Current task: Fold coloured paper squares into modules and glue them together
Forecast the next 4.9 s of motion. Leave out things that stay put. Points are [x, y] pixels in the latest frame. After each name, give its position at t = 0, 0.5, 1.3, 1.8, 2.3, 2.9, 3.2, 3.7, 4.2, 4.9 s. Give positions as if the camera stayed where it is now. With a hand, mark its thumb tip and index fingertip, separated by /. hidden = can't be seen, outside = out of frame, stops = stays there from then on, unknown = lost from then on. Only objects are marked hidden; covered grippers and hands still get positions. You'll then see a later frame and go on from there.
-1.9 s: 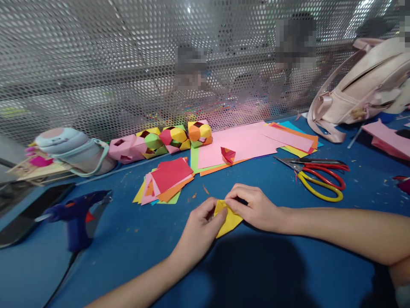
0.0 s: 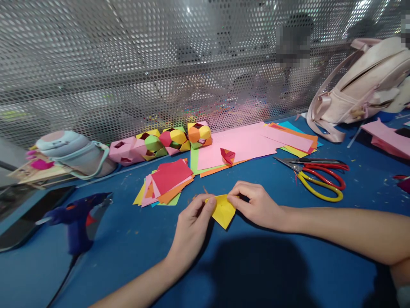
yellow folded paper module: [223, 210] [220, 210] [224, 214] [225, 216] [226, 218] [226, 217] [226, 219] stops
left hand: [215, 199]/[219, 202] [218, 199]/[217, 202] [220, 202]/[226, 201] [221, 203]/[226, 204] [224, 206]/[227, 207] [223, 207]/[227, 209] [224, 205]/[225, 211] [226, 208]/[228, 216] [229, 211]/[229, 213] [230, 213]/[228, 219]
right hand: [229, 196]/[230, 204] [228, 201]/[229, 201] [228, 201]/[228, 206] [229, 200]/[230, 207] [229, 204]/[232, 210] stops

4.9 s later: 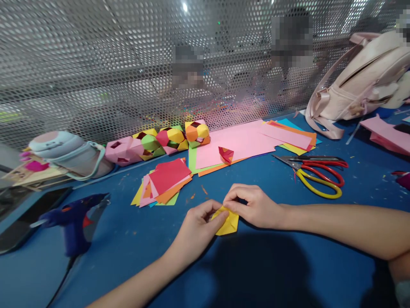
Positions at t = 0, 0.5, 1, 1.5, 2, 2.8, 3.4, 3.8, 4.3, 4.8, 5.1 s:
yellow folded paper module: [226, 221] [225, 219] [223, 218] [224, 216] [223, 213] [227, 223] [228, 225] [228, 221] [223, 208] [220, 212] [219, 206]
left hand: [229, 212]/[227, 218] [226, 208]/[224, 215] [222, 204]/[225, 197] [217, 202]/[225, 197] [216, 201]/[223, 196] [222, 206]/[229, 210] [222, 208]/[227, 211] [222, 204]/[223, 209] [223, 200]/[223, 194] [219, 199]/[221, 203] [216, 197]/[216, 200]
right hand: [227, 203]/[227, 209] [224, 205]/[223, 208] [227, 201]/[226, 208] [228, 200]/[228, 207] [228, 198]/[227, 205] [227, 205]/[227, 210] [225, 205]/[225, 210] [225, 205]/[223, 205] [228, 194]/[224, 203] [227, 194]/[223, 201] [226, 195]/[227, 201]

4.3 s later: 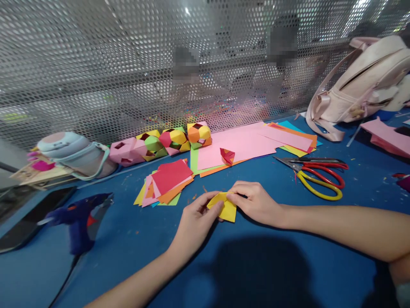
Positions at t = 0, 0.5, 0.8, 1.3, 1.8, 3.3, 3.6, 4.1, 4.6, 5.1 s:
yellow folded paper module: [225, 207] [222, 210] [222, 205] [221, 203] [227, 176] stops
red paper square: [172, 176] [172, 176] [172, 176] [172, 176] [172, 176] [215, 202] [220, 210] [217, 198] [229, 217] [226, 218]
left hand: [224, 201]/[224, 195] [221, 200]/[222, 204] [217, 198]/[217, 200] [218, 198]/[216, 200] [190, 178]/[191, 176] [203, 211]/[216, 198] [209, 220]/[223, 208] [195, 197]/[202, 185] [212, 196]/[211, 196] [206, 204]/[211, 195]
right hand: [229, 195]/[226, 203] [228, 194]/[224, 202] [228, 195]/[228, 202] [227, 197]/[232, 205] [245, 164]/[242, 159] [234, 187]/[232, 195] [241, 179]/[230, 185] [238, 184]/[232, 181] [239, 195]/[225, 186] [239, 203]/[223, 193]

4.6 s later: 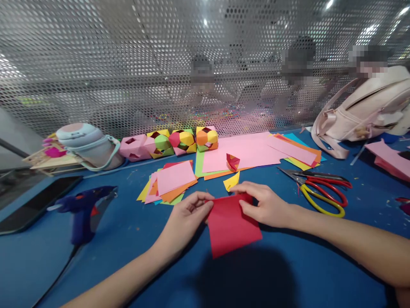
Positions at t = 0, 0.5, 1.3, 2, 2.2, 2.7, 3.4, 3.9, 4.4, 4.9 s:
red paper square: [232, 223] [229, 224] [225, 222] [222, 224] [223, 223] [223, 223] [227, 222] [223, 226] stops
left hand: [216, 200]/[214, 201] [208, 208]/[214, 199] [207, 207]/[214, 207] [204, 208]/[209, 214] [205, 207]/[210, 214] [205, 208]/[211, 214] [218, 221]/[221, 202] [216, 222]/[221, 210] [211, 221]/[217, 218] [211, 220]/[217, 218]
right hand: [242, 203]/[229, 192] [242, 211]/[227, 198] [240, 213]/[232, 215] [234, 226]/[233, 228] [234, 225]/[235, 227] [233, 224]/[237, 231] [238, 205]/[233, 206] [235, 229]/[235, 230] [235, 238]/[236, 238] [234, 242]/[232, 238]

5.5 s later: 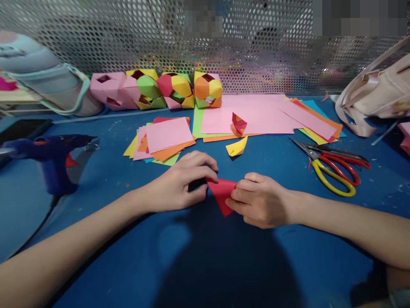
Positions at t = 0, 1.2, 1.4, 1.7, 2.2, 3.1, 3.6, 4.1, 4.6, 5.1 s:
red paper square: [224, 194] [231, 191] [230, 191] [230, 192] [229, 192] [231, 191] [229, 191] [230, 191] [230, 192] [233, 196]
left hand: [207, 184]/[218, 185] [243, 237]/[242, 222] [242, 234]/[242, 220] [241, 233]/[242, 219] [246, 237]/[244, 219] [247, 240]/[243, 225] [246, 240]/[241, 226] [246, 238]/[242, 226] [245, 240]/[243, 225] [226, 204]/[227, 213]
right hand: [236, 214]/[233, 206] [243, 175]/[235, 177] [248, 185]/[243, 185] [250, 187]/[244, 185] [240, 183]/[227, 183] [216, 178]/[204, 178] [215, 178]/[208, 177] [217, 177]/[206, 178] [211, 178]/[207, 178] [212, 178]/[209, 178]

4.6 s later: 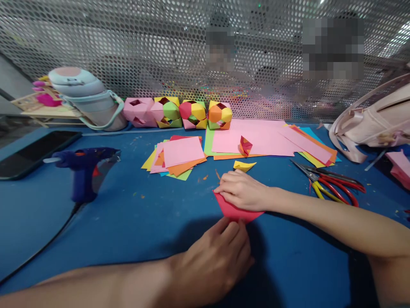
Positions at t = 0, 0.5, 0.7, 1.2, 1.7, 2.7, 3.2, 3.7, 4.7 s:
red paper square: [238, 210] [240, 213] [240, 214] [238, 212] [238, 210] [247, 212] [245, 214] [240, 192] [249, 198]
left hand: [252, 259]/[250, 244] [234, 221]/[235, 230] [229, 216]/[232, 219] [225, 215]/[231, 211] [232, 211]/[228, 206] [229, 208]/[236, 195] [235, 203]/[233, 207] [232, 193]/[226, 196] [235, 190]/[229, 194]
right hand: [220, 194]/[216, 194] [221, 195]/[217, 194] [223, 191]/[217, 188] [245, 193]/[238, 189] [255, 209]/[244, 199] [260, 230]/[248, 196] [253, 202]/[244, 191] [258, 184]/[255, 171] [259, 194]/[254, 164]

